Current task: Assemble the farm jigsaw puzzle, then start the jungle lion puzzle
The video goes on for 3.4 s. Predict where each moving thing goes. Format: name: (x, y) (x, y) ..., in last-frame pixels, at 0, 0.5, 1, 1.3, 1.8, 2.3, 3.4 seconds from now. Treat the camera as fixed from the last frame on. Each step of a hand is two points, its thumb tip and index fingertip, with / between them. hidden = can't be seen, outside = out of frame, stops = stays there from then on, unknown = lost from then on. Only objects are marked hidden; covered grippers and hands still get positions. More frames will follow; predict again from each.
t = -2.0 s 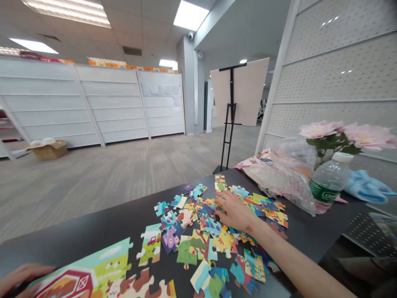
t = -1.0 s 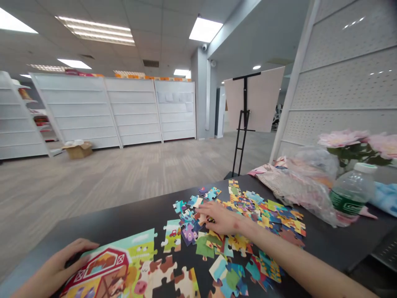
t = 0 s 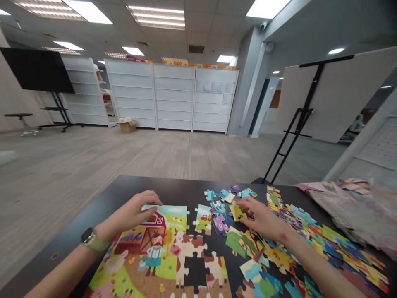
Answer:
yellow-green puzzle piece with sheep pasture: (238, 212) (213, 215) (203, 223) (194, 222) (195, 225) stops
left hand: (158, 206)/(161, 208) (204, 233)/(204, 236) (198, 228)/(204, 221) (194, 218)/(198, 219) (194, 223)/(196, 225) (190, 229)/(193, 228) (187, 224)/(195, 210)
right hand: (242, 217)/(234, 205) (218, 215)/(215, 210) (219, 236)/(209, 213) (215, 232)/(208, 220) (214, 231)/(207, 222) (213, 226)/(205, 222) (231, 226)/(222, 218)

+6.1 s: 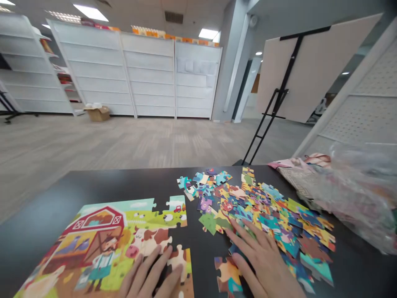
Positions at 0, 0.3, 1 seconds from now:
green puzzle piece with cream corner: (210, 222) (210, 222) (210, 231)
right hand: (235, 255)/(224, 230) (240, 243)/(237, 223) (219, 238)/(210, 223)

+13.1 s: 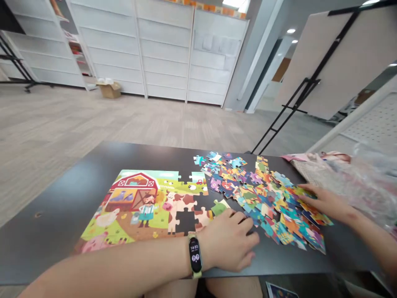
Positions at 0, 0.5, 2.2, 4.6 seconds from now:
lime-green edge puzzle piece: (301, 192) (300, 191) (320, 197) hidden
left hand: (258, 258)/(252, 240) (262, 260)/(261, 244) unknown
right hand: (297, 186)/(300, 187) (293, 192)/(294, 185) (285, 202)/(284, 191) (278, 172)/(278, 168)

